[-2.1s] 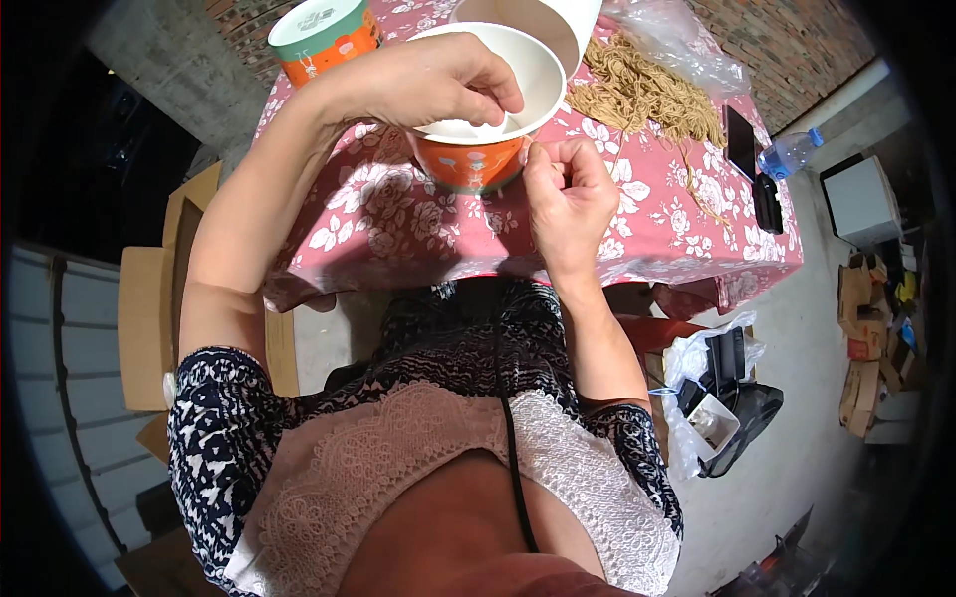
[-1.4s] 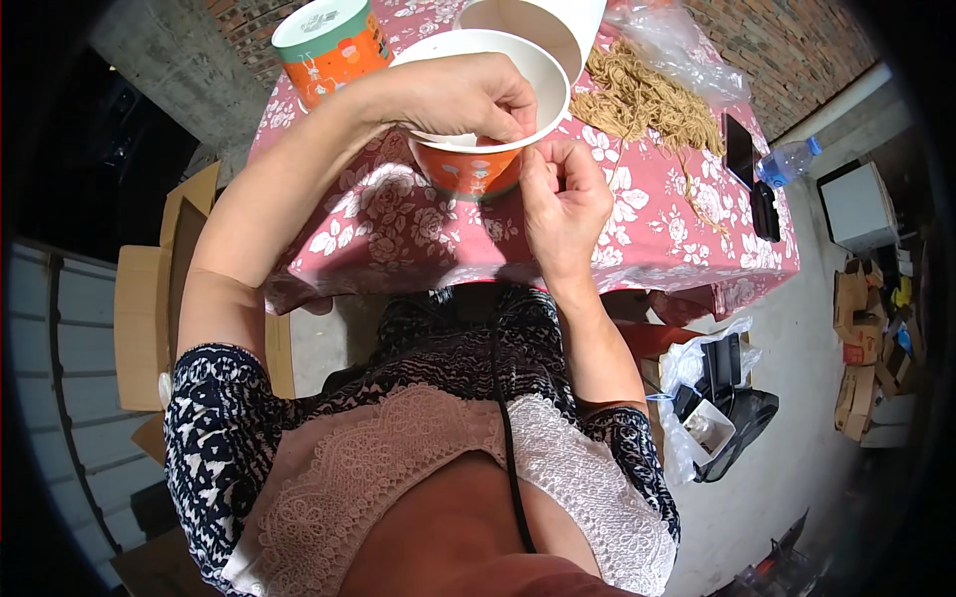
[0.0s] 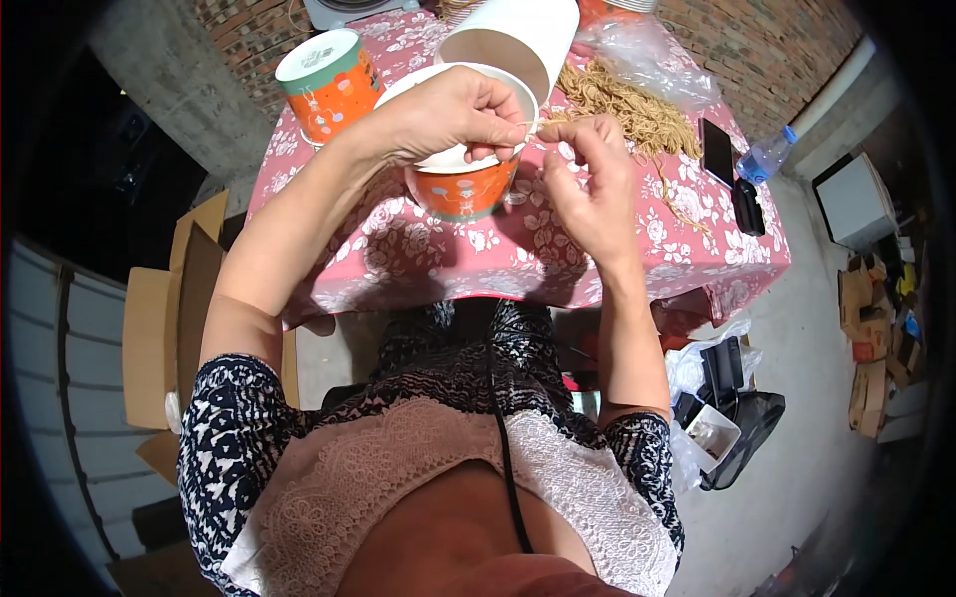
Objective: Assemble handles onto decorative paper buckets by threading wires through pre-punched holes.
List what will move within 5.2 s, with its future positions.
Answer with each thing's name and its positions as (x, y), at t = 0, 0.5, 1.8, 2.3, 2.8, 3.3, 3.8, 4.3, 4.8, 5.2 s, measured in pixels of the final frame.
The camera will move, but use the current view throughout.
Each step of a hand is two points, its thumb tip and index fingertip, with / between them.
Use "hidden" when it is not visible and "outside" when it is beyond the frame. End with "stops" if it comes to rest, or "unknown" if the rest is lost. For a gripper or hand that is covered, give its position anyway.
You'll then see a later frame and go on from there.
orange and green paper bucket: (460, 157) (461, 160) (466, 138) stops
tan twine handle: (536, 131) (522, 147) (522, 131) (514, 140) (513, 171) (523, 152) (515, 156) (518, 166) (512, 167) (505, 165)
left hand: (522, 138)/(515, 142) (518, 144)/(512, 139) (505, 134)/(501, 134) (494, 110)/(485, 120) (504, 126)/(506, 119) (500, 140)/(507, 133) (509, 150)/(510, 140) (505, 163)/(501, 151) (496, 154)/(491, 154) (480, 132)/(475, 141)
right hand: (552, 159)/(549, 139) (530, 157)/(532, 155) (525, 144)/(529, 137) (522, 191)/(523, 184) (533, 168)/(523, 172) (532, 157)/(528, 159) (528, 152)/(513, 161) (534, 156)/(514, 172) (538, 165)/(516, 173) (560, 230)/(560, 231)

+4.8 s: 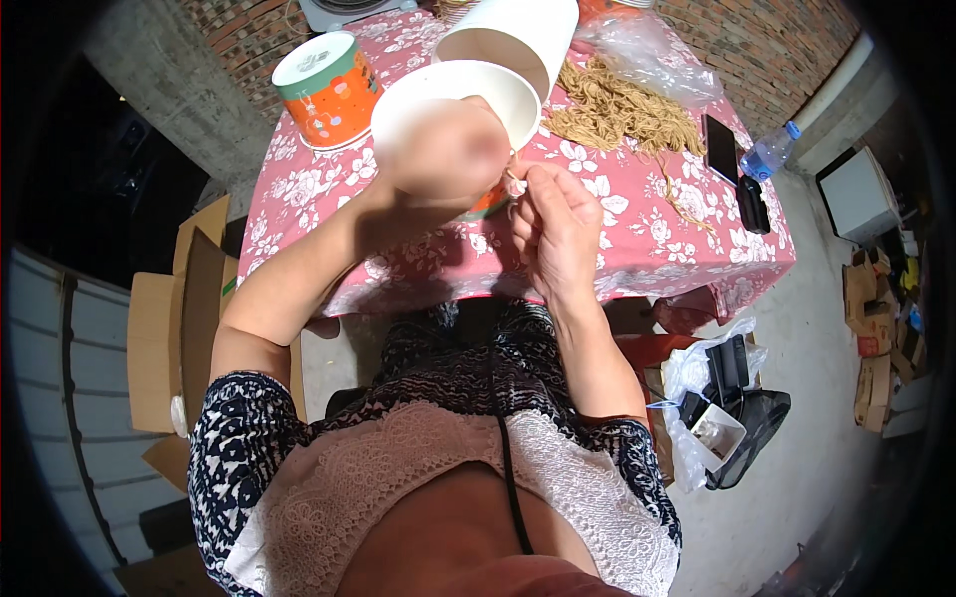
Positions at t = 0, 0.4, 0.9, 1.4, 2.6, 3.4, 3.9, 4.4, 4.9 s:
tan twine handle: (511, 169) (504, 167) (514, 186) (590, 195) (498, 214) (518, 140) (515, 135) (531, 131) (545, 135)
left hand: (495, 156)/(489, 156) (477, 133)/(473, 142) (356, 123)/(396, 110) (515, 175)/(505, 169) (422, 180)/(443, 174) (465, 177)/(467, 165) (459, 160)/(456, 152) (495, 147)/(502, 139) (512, 155)/(519, 148)
right hand: (538, 167)/(516, 175) (561, 232)/(561, 233) (578, 256)/(570, 255) (617, 230)/(589, 233) (516, 232)/(518, 226) (560, 187)/(561, 182) (557, 190)/(560, 187) (551, 187)/(554, 183) (545, 184)/(547, 178)

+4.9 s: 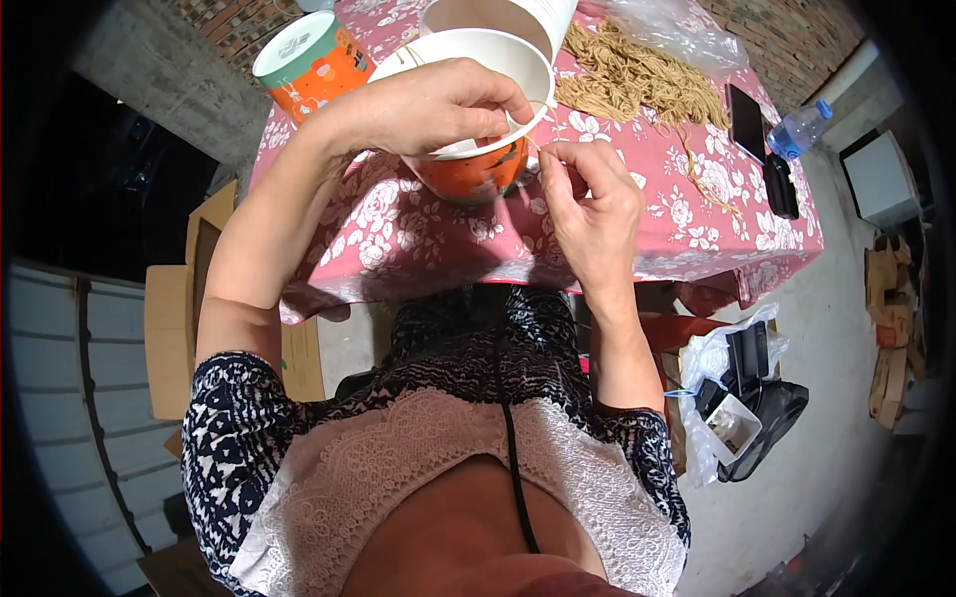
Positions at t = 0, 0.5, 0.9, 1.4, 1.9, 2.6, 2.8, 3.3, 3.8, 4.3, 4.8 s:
orange and green paper bucket: (466, 122) (461, 126) (459, 134) (462, 136) (462, 138) (464, 138) (460, 142) (462, 143) (463, 119) stops
tan twine handle: (545, 107) (530, 110) (530, 96) (514, 93) (533, 102) (526, 106) (523, 97) (525, 107) stops
left hand: (508, 131)/(519, 122) (504, 126)/(499, 133) (509, 86)/(495, 106) (527, 121)/(529, 119) (528, 113)/(517, 113) (520, 90)/(514, 101) (523, 100)/(512, 105) (519, 130)/(512, 118) (513, 118)/(513, 112) (508, 110)/(507, 101) (508, 102)/(506, 106)
right hand: (548, 163)/(550, 156) (538, 149)/(540, 140) (562, 140)/(562, 122) (538, 99)/(497, 64) (552, 109)/(552, 90) (543, 110)/(552, 105) (537, 112)/(544, 110) (545, 118)/(538, 117) (539, 117)/(528, 118) (527, 123)/(523, 113) (536, 120)/(546, 118)

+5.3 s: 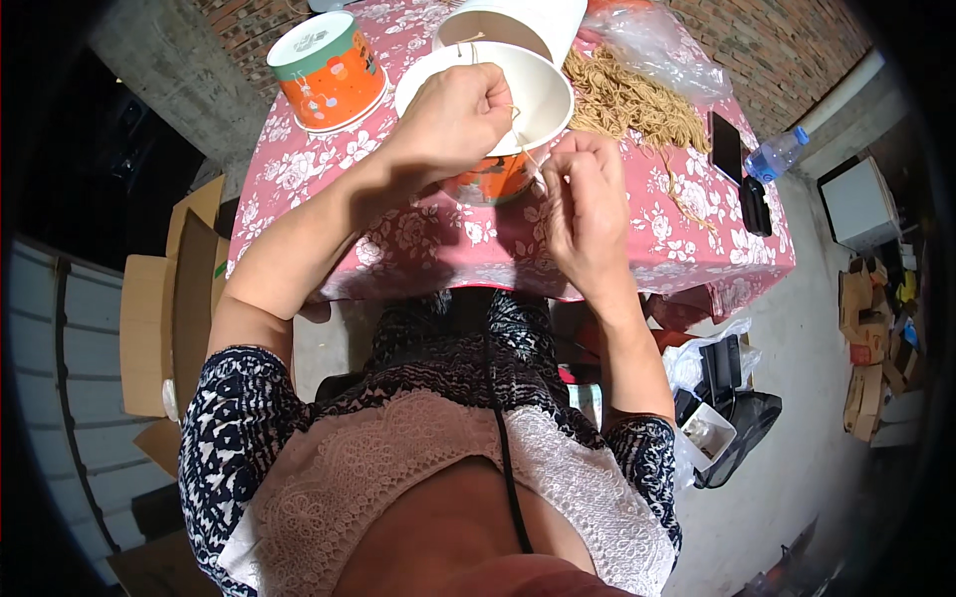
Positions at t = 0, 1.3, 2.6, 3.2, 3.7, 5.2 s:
orange and green paper bucket: (487, 127) (479, 130) (473, 130) (177, 125) (301, 27) (325, 64)
tan twine handle: (523, 145) (516, 146) (514, 93) hidden hidden hidden
orange and green paper bucket: (503, 28) (503, 28) (503, 28) (503, 28) (503, 28) (497, 55)
left hand: (502, 111)/(492, 119) (502, 140)/(502, 141) (405, 105)/(379, 127) (183, 59)/(183, 56) (379, 16)/(375, 12) (444, 85)/(449, 64)
right hand: (550, 172)/(556, 173) (522, 158)/(525, 157) (542, 165)/(541, 163) (602, 193)/(593, 185) (601, 203)/(592, 197) (564, 88)/(575, 92)

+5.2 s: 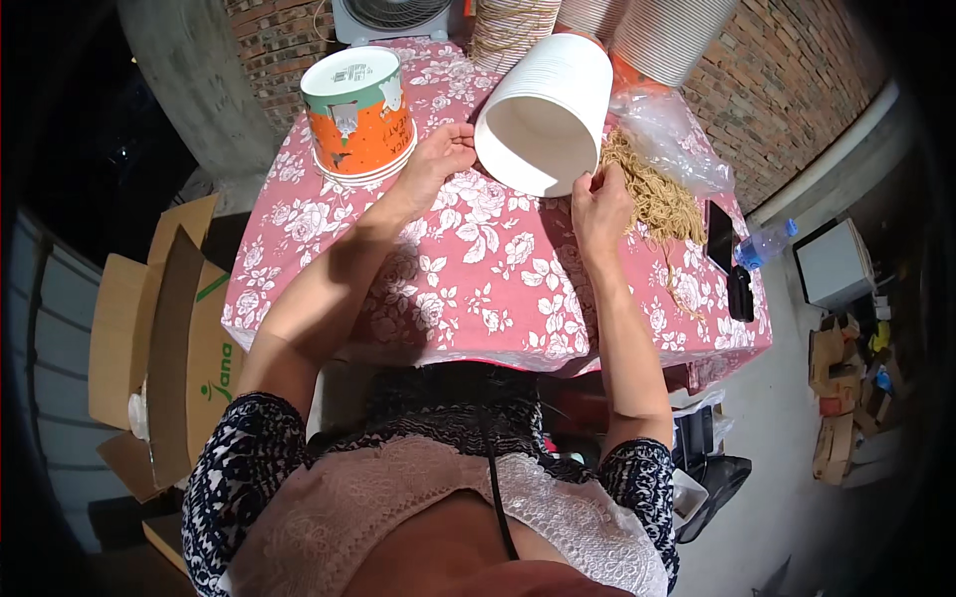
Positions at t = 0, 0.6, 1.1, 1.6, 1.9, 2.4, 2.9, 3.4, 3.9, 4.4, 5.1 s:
orange and green paper bucket: (538, 140) (495, 139) (466, 193) (506, 219) (505, 233) (490, 232) (491, 230) (484, 222) (475, 213) stops
left hand: (473, 156)/(478, 132) (432, 129)/(435, 116) (402, 155)/(402, 169) (479, 223)/(493, 198) (487, 207)/(492, 200) (488, 257)/(488, 249) (515, 257)/(511, 261) (510, 232)/(501, 235) (511, 403)/(495, 396) (475, 383)/(472, 373) (473, 381)/(470, 375)
right hand: (585, 175)/(595, 179) (580, 189)/(559, 207) (596, 179)/(587, 196) (587, 175)/(586, 172) (557, 213)/(554, 178) (532, 251)/(539, 237) (529, 252)/(547, 244) (525, 248)/(542, 239) (607, 269)/(609, 261) (665, 277)/(665, 272) (660, 276)/(654, 281)

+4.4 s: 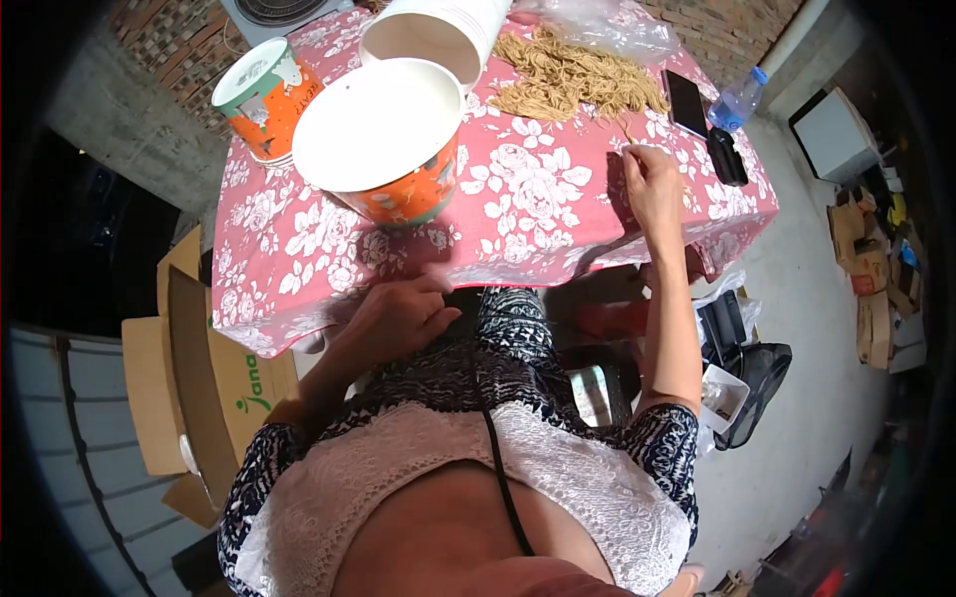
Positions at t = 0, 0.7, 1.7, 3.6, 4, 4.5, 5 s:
tan twine handle: (624, 134) (620, 138) (558, 236) (536, 185) (440, 172) (458, 162) (460, 128)
left hand: (447, 314)/(442, 305) (443, 312)/(440, 307) (447, 290)/(447, 296) (413, 174)/(430, 168) (405, 143)/(392, 152) (433, 124)/(424, 140) (448, 156)/(452, 152)
right hand: (629, 155)/(630, 150) (616, 151)/(612, 158) (604, 204)/(600, 200) (436, 186)/(450, 192) (448, 196)/(457, 191) (477, 187)/(474, 175) (478, 161)/(473, 155)

